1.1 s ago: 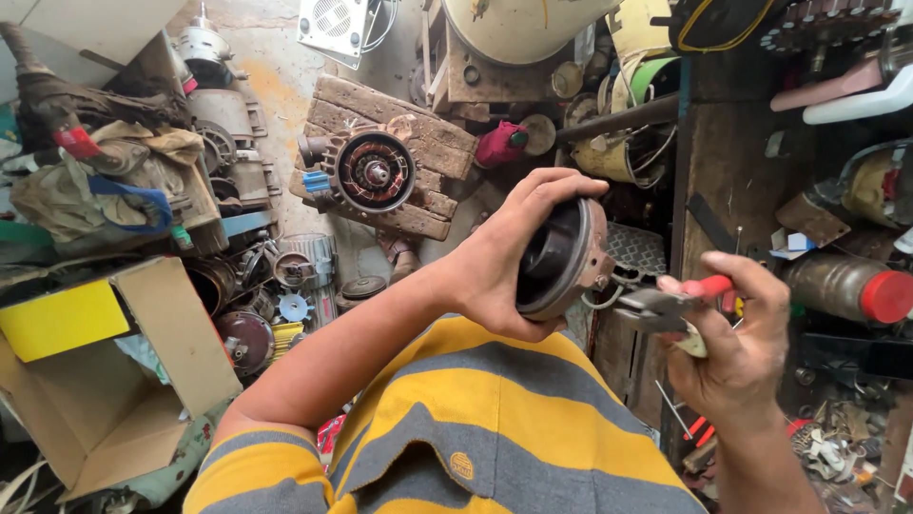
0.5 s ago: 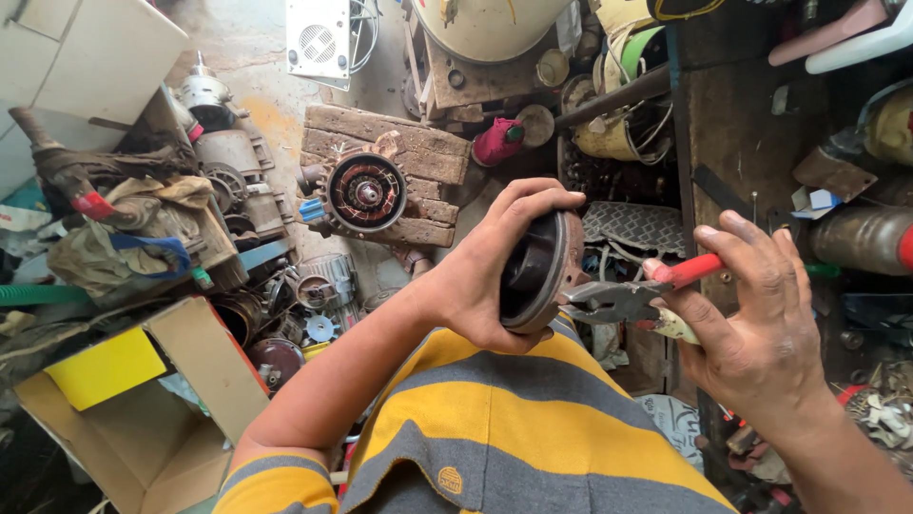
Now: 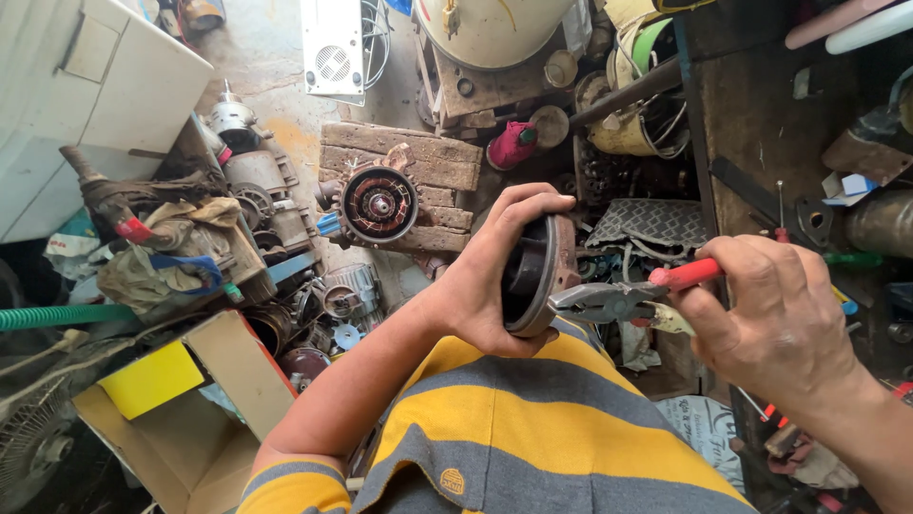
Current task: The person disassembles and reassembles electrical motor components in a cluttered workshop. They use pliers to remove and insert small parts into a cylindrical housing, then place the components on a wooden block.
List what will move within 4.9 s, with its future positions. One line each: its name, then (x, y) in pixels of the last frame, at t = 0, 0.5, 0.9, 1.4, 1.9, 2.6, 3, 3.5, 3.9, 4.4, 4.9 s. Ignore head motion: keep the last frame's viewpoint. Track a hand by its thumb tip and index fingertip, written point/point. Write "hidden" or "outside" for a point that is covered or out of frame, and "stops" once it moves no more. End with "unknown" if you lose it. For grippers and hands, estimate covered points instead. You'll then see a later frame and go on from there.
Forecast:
round metal motor end cover: (541, 274) (541, 296) (549, 299) (556, 301) (552, 244) (541, 237) (524, 242) (547, 241) (543, 247) (546, 265) (546, 266)
pliers with red and cream handles: (638, 297) (633, 310) (661, 312) (665, 307) (729, 204) (636, 291) (629, 292) (635, 267) (625, 263) (632, 291) (631, 296)
left hand: (543, 335)/(559, 204) (523, 366)/(583, 238) (523, 367)/(595, 236) (519, 365)/(602, 238) (561, 304)/(562, 166) (596, 240)/(506, 188) (578, 238)/(507, 222) (581, 261)/(508, 174) (587, 276)/(513, 172) (578, 298)/(538, 191) (573, 298)/(537, 193)
right hand: (689, 289)/(691, 282) (683, 305)/(679, 289) (683, 297)/(737, 271) (690, 269)/(708, 232) (729, 228)/(803, 177) (607, 328)/(629, 281) (599, 307)/(627, 276) (603, 289)/(624, 274) (615, 290)/(637, 252) (632, 304)/(663, 284) (640, 275)/(676, 250)

